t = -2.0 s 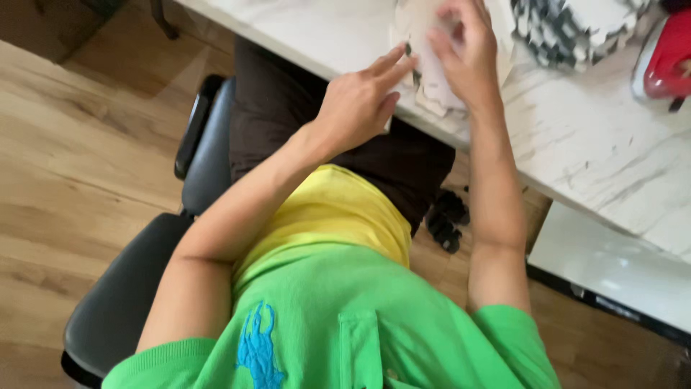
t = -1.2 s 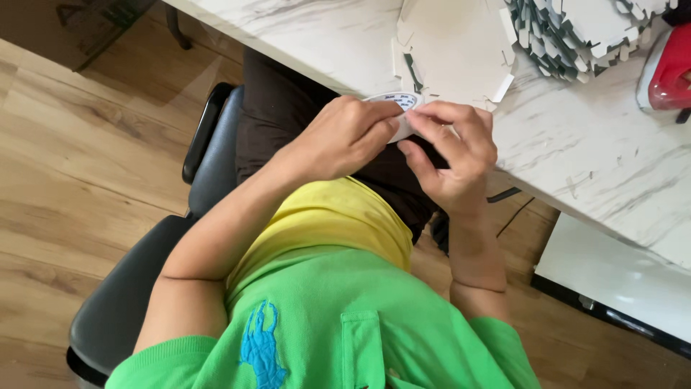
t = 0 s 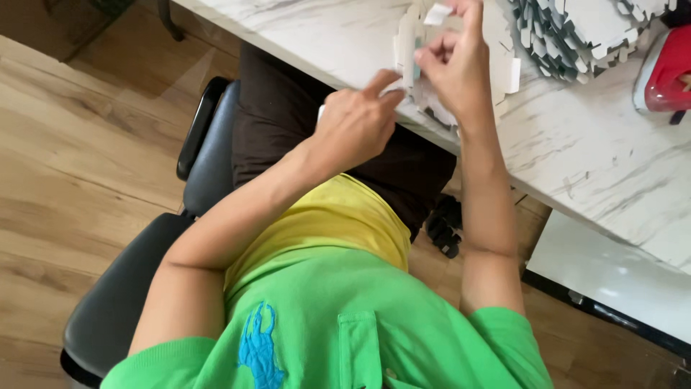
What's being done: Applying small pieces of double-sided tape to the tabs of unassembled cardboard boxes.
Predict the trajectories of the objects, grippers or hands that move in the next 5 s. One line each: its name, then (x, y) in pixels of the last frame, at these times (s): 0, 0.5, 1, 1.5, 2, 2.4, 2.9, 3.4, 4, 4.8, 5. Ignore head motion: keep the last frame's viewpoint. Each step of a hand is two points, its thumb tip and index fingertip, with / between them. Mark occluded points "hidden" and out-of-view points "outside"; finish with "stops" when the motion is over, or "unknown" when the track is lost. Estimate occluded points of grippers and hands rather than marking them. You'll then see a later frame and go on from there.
roll of white double-sided tape: (322, 115) (335, 106) (333, 107) (383, 130) (413, 134) (399, 113) (399, 106) (387, 107) (393, 112) (366, 152) (322, 111)
flat cardboard box blank with tabs: (453, 56) (456, 62) (457, 62) (458, 62) (476, 63) (476, 63) (476, 63) (476, 63) (476, 63) (482, 55) (466, 45)
left hand: (391, 108)/(393, 98) (390, 106)/(416, 77) (390, 107)/(421, 78) (386, 96)/(412, 62) (412, 145)/(409, 153) (412, 134)/(401, 142) (410, 149)/(414, 141) (400, 154)/(414, 132) (406, 151)/(413, 135) (385, 124)/(364, 139) (405, 118)/(398, 119)
right hand: (417, 49)/(449, 6) (439, 55)/(443, 55) (420, 57)/(427, 57) (449, 43)/(460, 35) (413, 148)/(421, 108) (416, 142)/(424, 124) (420, 138)/(430, 136) (413, 142)/(428, 141) (416, 149)/(422, 151) (493, 121)/(504, 96) (444, 84)/(471, 43)

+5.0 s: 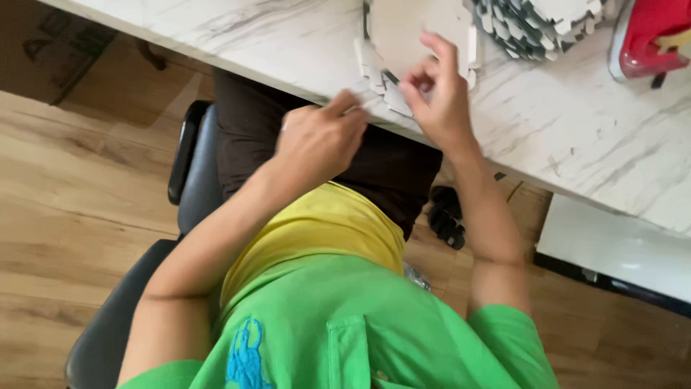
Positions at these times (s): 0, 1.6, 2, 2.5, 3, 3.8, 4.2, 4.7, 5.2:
roll of white double-sided tape: (284, 125) (304, 103) (354, 134) (371, 139) (368, 131) (304, 122) (299, 112) stops
flat cardboard box blank with tabs: (416, 43) (420, 53) (423, 51) (423, 51) (423, 51) (416, 47) (413, 56) (413, 54) (408, 61)
left hand: (366, 121)/(360, 123) (377, 114)/(388, 75) (341, 90)/(356, 51) (369, 148)/(360, 167) (378, 155)/(370, 164) (366, 122)/(371, 107) (359, 106)/(378, 71) (355, 106)/(390, 88) (359, 105)/(389, 87)
right hand: (404, 82)/(421, 40) (382, 33)/(403, 8) (367, 136)/(364, 103) (386, 155)/(377, 122) (379, 160)/(383, 160) (394, 86)/(410, 51) (385, 79)/(410, 20) (388, 63)/(387, 61) (376, 68)/(392, 43)

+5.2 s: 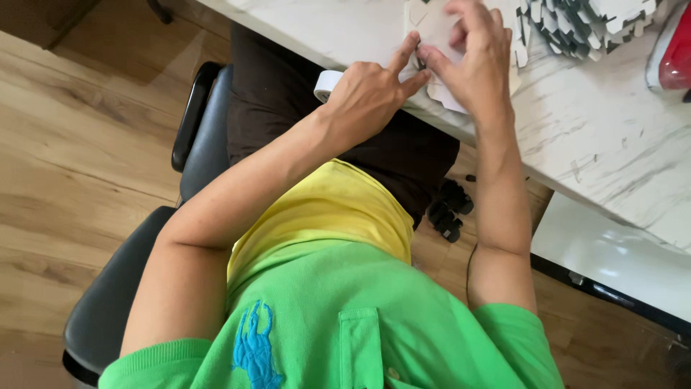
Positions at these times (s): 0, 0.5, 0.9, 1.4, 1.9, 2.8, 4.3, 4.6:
roll of white double-sided tape: (328, 85) (328, 84) (399, 126) (409, 118) (399, 110) (344, 106) (341, 90) (394, 124)
flat cardboard box blank with tabs: (459, 43) (462, 43) (483, 42) (483, 42) (483, 42) (485, 41) (474, 47) (480, 45)
left hand: (393, 87)/(428, 70) (396, 99)/(427, 73) (400, 87)/(421, 47) (416, 137)/(400, 150) (414, 137)/(401, 143) (412, 116)/(412, 113) (402, 94)/(440, 75) (406, 98)/(434, 58)
right hand: (421, 47)/(443, 22) (424, 66)/(454, 37) (402, 139)/(408, 112) (426, 144)/(430, 134) (420, 140)/(418, 139) (450, 81)/(473, 43) (432, 48)/(455, 16) (466, 33)/(466, 25)

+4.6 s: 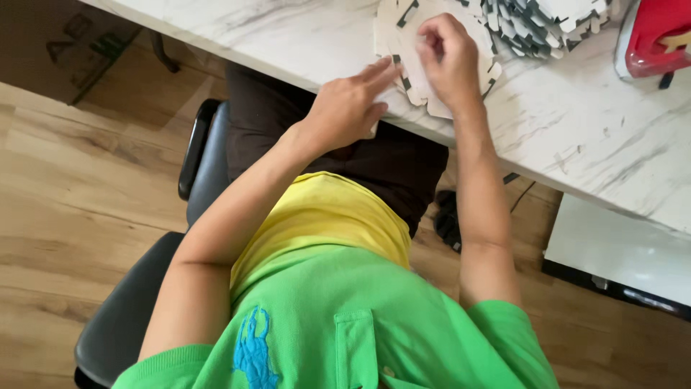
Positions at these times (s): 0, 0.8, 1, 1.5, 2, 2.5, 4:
roll of white double-sided tape: (371, 129) (394, 110) (394, 108) (385, 116) (381, 119) hidden (319, 102)
flat cardboard box blank with tabs: (437, 49) (449, 48) (449, 48) (449, 48) (449, 48) (442, 34) (427, 39)
left hand: (380, 104)/(399, 65) (402, 140)/(409, 134) (405, 149)/(415, 131) (400, 152)/(409, 136) (368, 129)/(378, 131) (388, 113)/(384, 109) (376, 96)/(407, 73)
right hand: (425, 41)/(423, 34) (409, 143)/(412, 123) (418, 136)/(431, 113) (404, 144)/(423, 132) (425, 166)/(420, 176) (422, 85)/(439, 52) (393, 43)/(414, 18)

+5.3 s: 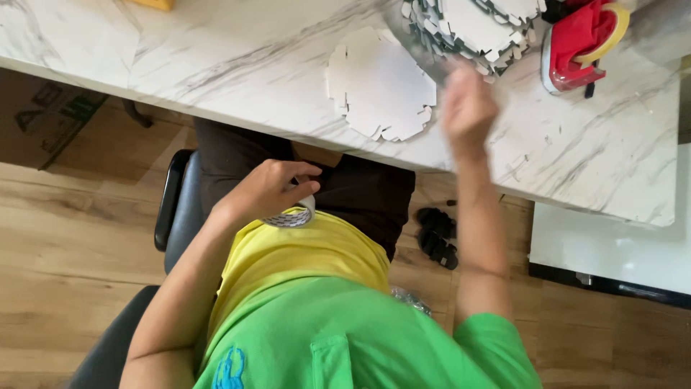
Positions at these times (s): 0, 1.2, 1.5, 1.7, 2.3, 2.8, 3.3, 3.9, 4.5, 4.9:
roll of white double-sided tape: (289, 210) (321, 184) (326, 190) (279, 174) (287, 162) (284, 154) (298, 168) (316, 186) (276, 177) (277, 174)
flat cardboard box blank with tabs: (382, 86) (372, 80) (371, 81) (372, 81) (374, 84) (371, 95) (364, 91) (355, 88) (365, 87) (368, 91)
left hand: (315, 186)/(321, 173) (326, 164)/(322, 153) (333, 170)/(336, 143) (344, 168)/(348, 130) (352, 143)/(349, 117) (340, 137)/(342, 123) (335, 143)/(330, 136) (318, 160)/(312, 154) (317, 165)/(339, 125) (323, 159)/(339, 119)
right hand: (457, 79)/(450, 85) (358, 141)/(366, 122) (358, 135)/(363, 134) (360, 126)/(366, 132) (381, 132)/(376, 122) (387, 156)/(387, 134) (352, 152)/(365, 137) (338, 148)/(349, 138) (347, 125)/(351, 122) (350, 123)/(343, 120)

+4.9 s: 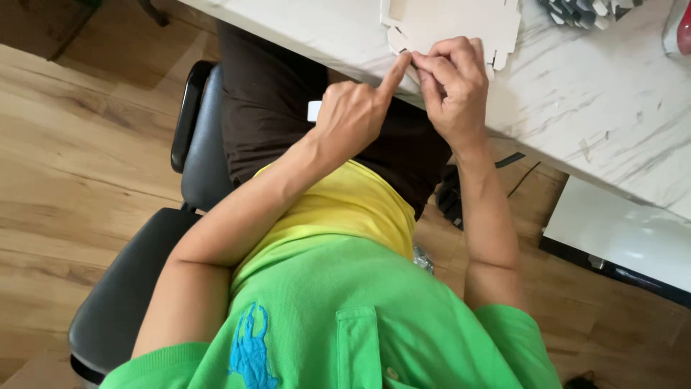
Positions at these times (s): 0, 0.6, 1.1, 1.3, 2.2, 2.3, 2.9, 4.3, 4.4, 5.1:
left hand: (371, 100)/(403, 51) (381, 110)/(397, 63) (386, 103)/(398, 59) (394, 110)/(408, 68) (392, 110)/(404, 60) (393, 110)/(405, 65) (382, 96)/(415, 56) (390, 95)/(412, 53) (391, 96)/(409, 55) (395, 85)/(412, 38)
right hand: (422, 60)/(414, 54) (425, 64)/(435, 78) (437, 96)/(449, 60) (437, 90)/(448, 79) (418, 70)/(427, 70) (423, 66)/(430, 70) (459, 79)/(459, 67) (432, 61)/(440, 58) (426, 54)/(435, 57) (479, 87)/(473, 58)

